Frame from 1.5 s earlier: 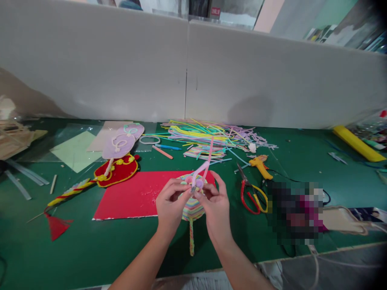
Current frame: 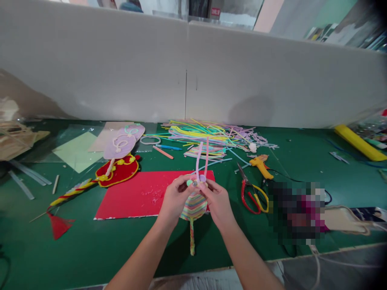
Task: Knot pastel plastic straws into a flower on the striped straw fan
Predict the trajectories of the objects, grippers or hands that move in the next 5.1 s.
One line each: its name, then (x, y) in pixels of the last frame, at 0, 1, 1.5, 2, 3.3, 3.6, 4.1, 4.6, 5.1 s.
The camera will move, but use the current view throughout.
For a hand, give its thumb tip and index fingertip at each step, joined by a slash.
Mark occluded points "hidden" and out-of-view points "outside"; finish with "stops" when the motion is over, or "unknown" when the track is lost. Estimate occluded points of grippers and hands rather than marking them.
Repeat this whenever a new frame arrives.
pastel straw flower: (197, 181) (200, 181) (197, 186) (183, 212) (194, 187) (196, 189) (195, 191) (193, 192) (191, 192)
left hand: (197, 184)/(196, 178) (201, 187)/(199, 177) (193, 188)/(195, 181) (182, 206)/(181, 201) (191, 203)/(194, 196) (193, 204)/(197, 201) (193, 199)/(196, 200) (194, 196)/(197, 192) (189, 193)/(188, 193)
right hand: (201, 184)/(199, 176) (202, 185)/(200, 184) (199, 191)/(197, 190) (184, 217)/(182, 208) (197, 187)/(196, 185) (195, 191)/(194, 188) (197, 196)/(192, 192) (197, 197)/(195, 184) (193, 201)/(194, 186)

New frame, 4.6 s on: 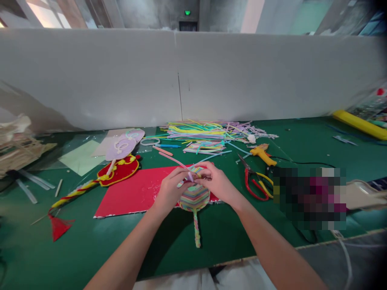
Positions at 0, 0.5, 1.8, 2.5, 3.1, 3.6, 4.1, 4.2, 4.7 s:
pastel straw flower: (192, 176) (189, 177) (188, 177) (187, 184) (190, 179) (193, 176) (194, 174) (193, 174) (191, 176)
left hand: (193, 181)/(195, 177) (187, 178)/(187, 179) (184, 176)/(184, 173) (183, 180)/(180, 174) (187, 177)/(186, 172) (188, 179)/(192, 173) (192, 184)/(194, 174) (191, 183)/(193, 175) (188, 181)/(190, 174)
right hand: (196, 180)/(193, 168) (192, 184)/(192, 171) (190, 181)/(191, 174) (187, 189)/(189, 179) (192, 181)/(192, 174) (196, 177)/(195, 170) (194, 177)/(199, 171) (194, 179)/(198, 172) (192, 179)/(195, 170)

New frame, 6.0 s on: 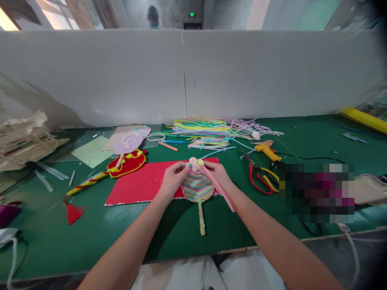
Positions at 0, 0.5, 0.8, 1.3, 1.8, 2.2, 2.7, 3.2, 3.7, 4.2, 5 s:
right hand: (198, 168)/(194, 162) (201, 167)/(195, 161) (200, 167)/(198, 162) (197, 171)/(194, 165) (195, 179)/(193, 163) (195, 175)/(198, 168) (196, 168)/(197, 168) (197, 167)/(198, 167) (195, 170)/(195, 169) (195, 172)/(195, 168) (199, 170)/(201, 168)

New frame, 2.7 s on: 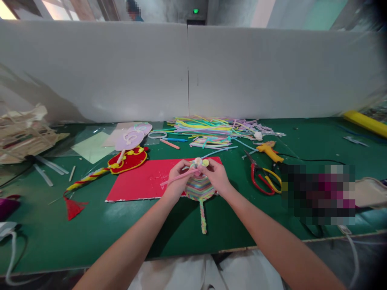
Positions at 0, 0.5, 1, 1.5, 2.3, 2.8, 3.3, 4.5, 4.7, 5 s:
left hand: (200, 170)/(194, 170) (197, 168)/(197, 164) (195, 166)/(193, 167) (194, 166)/(192, 166) (198, 171)/(198, 167) (197, 169)/(197, 168) (192, 167)/(194, 166) stops

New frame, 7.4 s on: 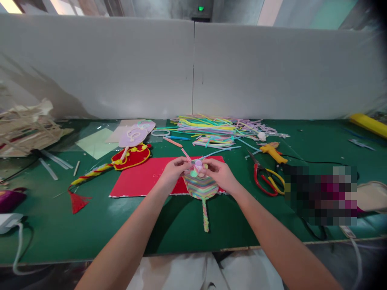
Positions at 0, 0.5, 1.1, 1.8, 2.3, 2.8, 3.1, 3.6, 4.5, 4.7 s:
right hand: (201, 171)/(199, 165) (208, 161)/(201, 161) (202, 169)/(200, 164) (203, 168)/(201, 164) (203, 167)/(203, 159) (201, 172)/(202, 160) (201, 171)/(200, 160) (200, 171)/(200, 159) (204, 167)/(206, 163) (203, 168)/(206, 164)

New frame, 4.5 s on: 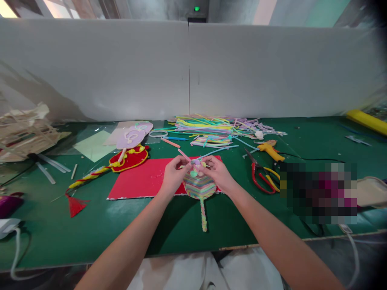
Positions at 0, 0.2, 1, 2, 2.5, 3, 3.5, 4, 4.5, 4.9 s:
left hand: (193, 163)/(190, 164) (193, 165)/(190, 165) (197, 171)/(198, 171) (195, 168)/(197, 156) (195, 169)/(195, 158) (195, 171)/(198, 164) (197, 172)/(201, 170) (198, 172)/(204, 165) (196, 166)/(195, 163) (198, 170)/(195, 168)
right hand: (200, 167)/(203, 163) (199, 169)/(203, 164) (202, 165)/(203, 159) (202, 168)/(203, 146) (201, 170)/(199, 158) (202, 166)/(201, 165) (203, 166)/(204, 166) (204, 163)/(206, 163) (202, 167)/(201, 167) (200, 171)/(204, 163)

